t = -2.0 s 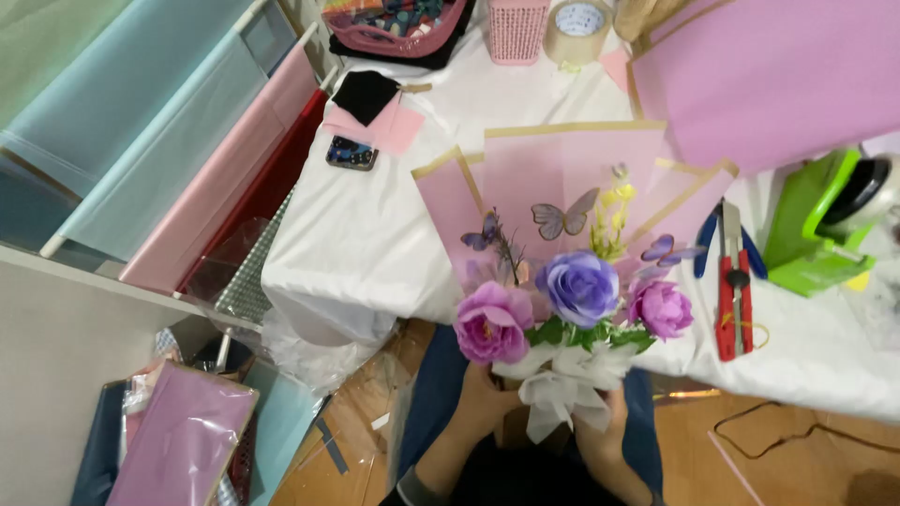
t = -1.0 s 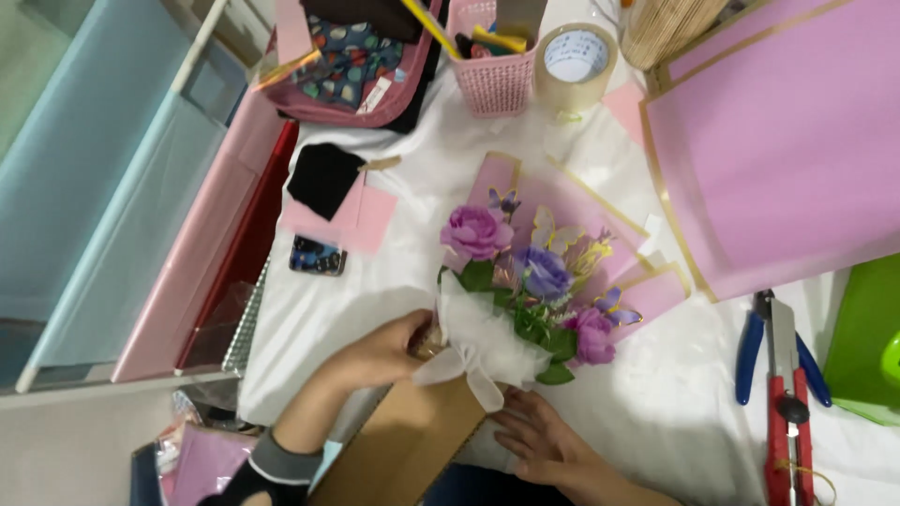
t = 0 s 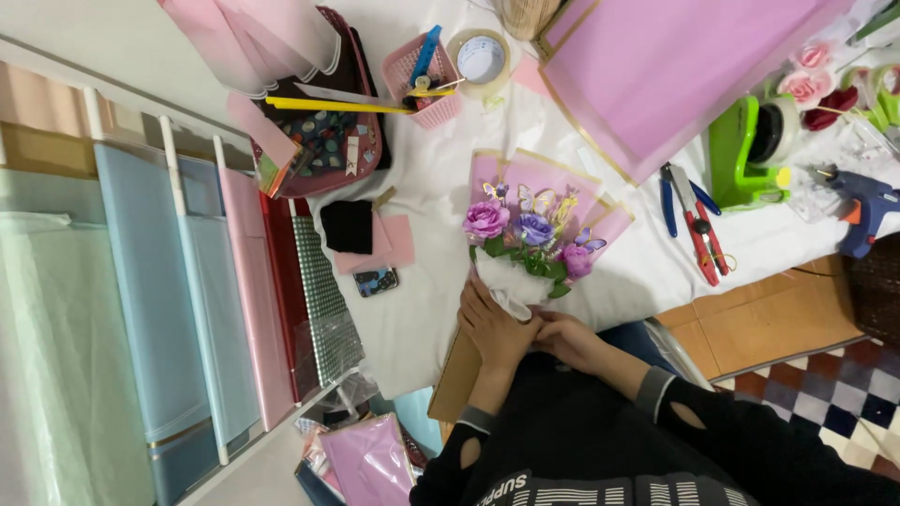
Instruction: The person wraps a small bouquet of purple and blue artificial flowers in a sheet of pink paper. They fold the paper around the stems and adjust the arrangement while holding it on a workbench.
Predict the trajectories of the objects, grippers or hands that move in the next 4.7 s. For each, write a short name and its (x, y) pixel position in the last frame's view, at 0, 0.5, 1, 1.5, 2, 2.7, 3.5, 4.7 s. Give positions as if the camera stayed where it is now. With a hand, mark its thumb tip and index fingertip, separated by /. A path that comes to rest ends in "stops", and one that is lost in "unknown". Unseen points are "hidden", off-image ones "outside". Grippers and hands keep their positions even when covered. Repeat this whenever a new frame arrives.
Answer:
left hand: (533, 321)/(474, 275) (539, 308)/(478, 273) (529, 307)/(484, 272) (527, 311)/(484, 272) (531, 310)/(487, 278) (539, 304)/(482, 277) (537, 303)/(482, 278) (531, 310)/(477, 273)
right hand: (530, 339)/(520, 311) (544, 347)/(528, 315) (578, 274)/(581, 274) (611, 214)/(614, 207) (581, 193)/(583, 182) (593, 175)/(590, 162) (603, 221)/(612, 217) (633, 261)/(638, 258)

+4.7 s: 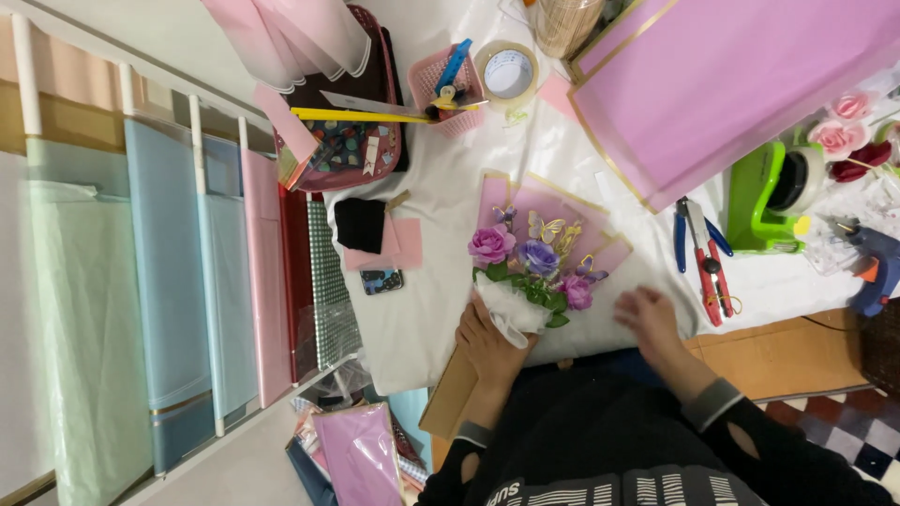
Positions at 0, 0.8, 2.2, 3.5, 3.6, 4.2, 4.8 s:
purple and blue flower bouquet with pink paper and cardboard base: (526, 287) (521, 277) (543, 237) stops
left hand: (526, 332)/(474, 295) (505, 328)/(473, 283) (552, 296)/(515, 275) (557, 296)/(496, 258) (557, 296)/(496, 259) (550, 289)/(503, 266) (553, 289)/(493, 259)
right hand: (632, 291)/(637, 286) (505, 325)/(528, 313) (553, 288)/(585, 260) (555, 289)/(582, 268) stops

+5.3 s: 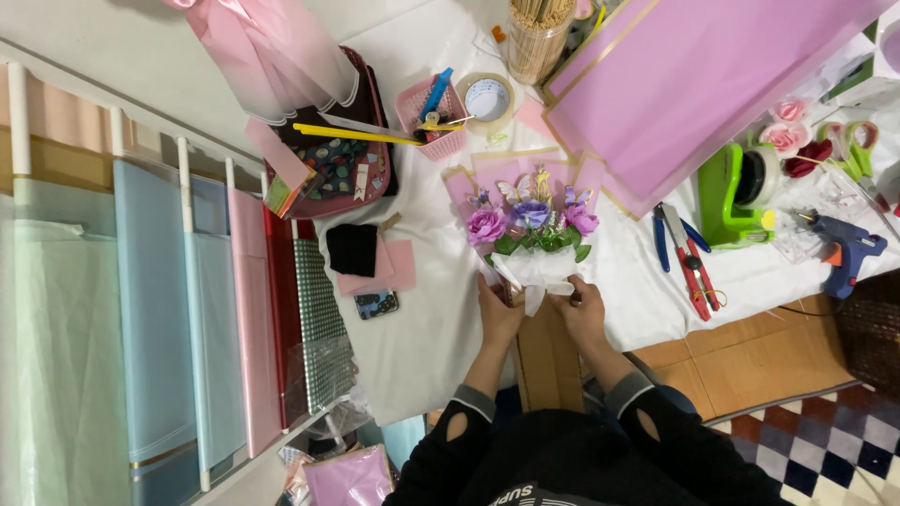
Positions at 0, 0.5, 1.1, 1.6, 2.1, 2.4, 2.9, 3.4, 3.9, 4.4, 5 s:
left hand: (543, 291)/(480, 270) (526, 298)/(502, 279) (514, 313)/(503, 283) (569, 295)/(490, 275) (549, 306)/(482, 258) (548, 297)/(486, 260) (551, 293)/(486, 261) (546, 298)/(484, 261) (551, 289)/(491, 261) (538, 297)/(490, 261) (539, 291)/(492, 262)
right hand: (549, 296)/(570, 277) (551, 295)/(571, 276) (547, 296)/(566, 276) (558, 291)/(565, 275) (541, 320)/(551, 291) (558, 309)/(552, 286) (551, 315)/(548, 293) (550, 316)/(547, 294) (548, 312)/(546, 295) (620, 261)/(612, 254) (608, 199)/(616, 199)

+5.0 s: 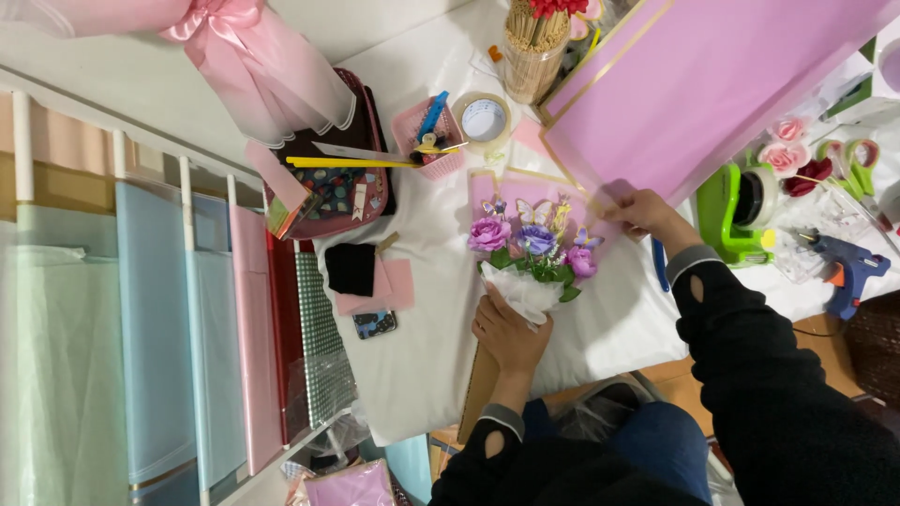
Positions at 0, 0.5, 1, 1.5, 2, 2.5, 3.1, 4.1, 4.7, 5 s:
right hand: (606, 215)/(615, 215) (596, 201)/(603, 195) (601, 235)/(603, 242) (598, 229)/(598, 236) (600, 229)/(601, 237) (802, 258)/(811, 255) (770, 233)/(769, 254) (737, 269)/(737, 278) (629, 322)/(629, 320) (555, 317)/(551, 312)

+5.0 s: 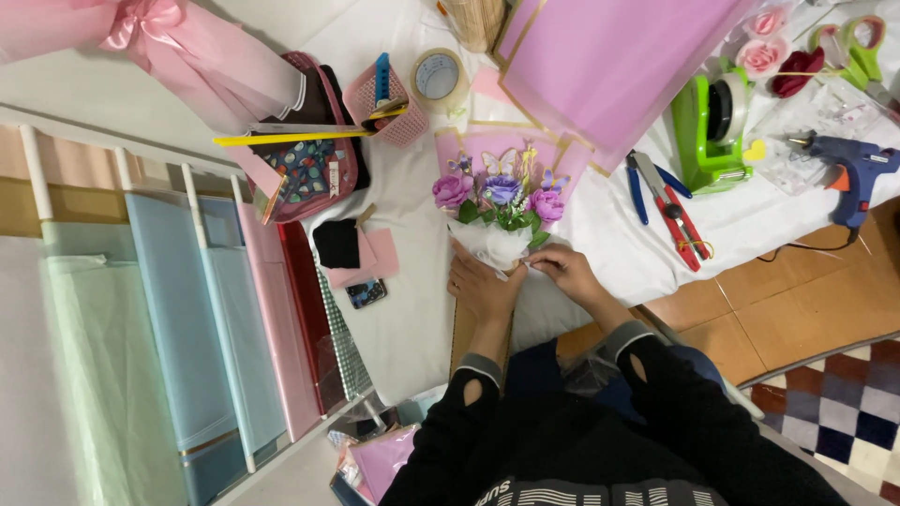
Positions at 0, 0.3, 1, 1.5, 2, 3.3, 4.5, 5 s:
left hand: (526, 261)/(451, 242) (525, 259)/(451, 240) (525, 262)/(451, 240) (523, 261)/(451, 240) (525, 261)/(452, 240) (525, 261)/(449, 241) (497, 268)/(443, 241) (477, 290)/(463, 260)
right hand: (530, 263)/(525, 259) (530, 260)/(522, 257) (526, 260)/(524, 256) (525, 257)/(525, 254) (527, 257)/(530, 253) (533, 272)/(526, 259) (511, 265)/(515, 260) (475, 277)/(506, 255)

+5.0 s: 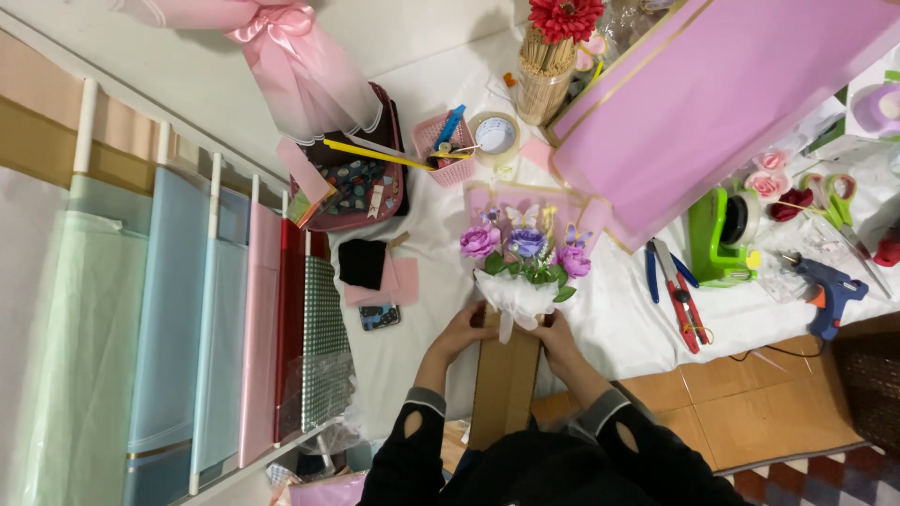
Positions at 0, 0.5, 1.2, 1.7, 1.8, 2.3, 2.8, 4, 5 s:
purple and blue flower bouquet with pink paper and cardboard base: (522, 273) (540, 279) (540, 310) (537, 333) (538, 333) (535, 328) (540, 329) (540, 314) (533, 310)
left hand: (507, 331)/(489, 302) (522, 339)/(503, 283) (484, 348)/(491, 296) (492, 379)/(495, 334) (492, 378)/(491, 337) (491, 375)/(490, 333) (496, 374)/(494, 332) (496, 362)/(488, 321) (492, 360)/(486, 317)
right hand: (508, 319)/(532, 306) (536, 327)/(542, 300) (725, 163)/(657, 172) (607, 243)/(598, 227) (608, 242)/(600, 224) (607, 241)/(604, 212) (620, 240)/(620, 215) (649, 249)/(652, 249) (622, 244)/(631, 248)

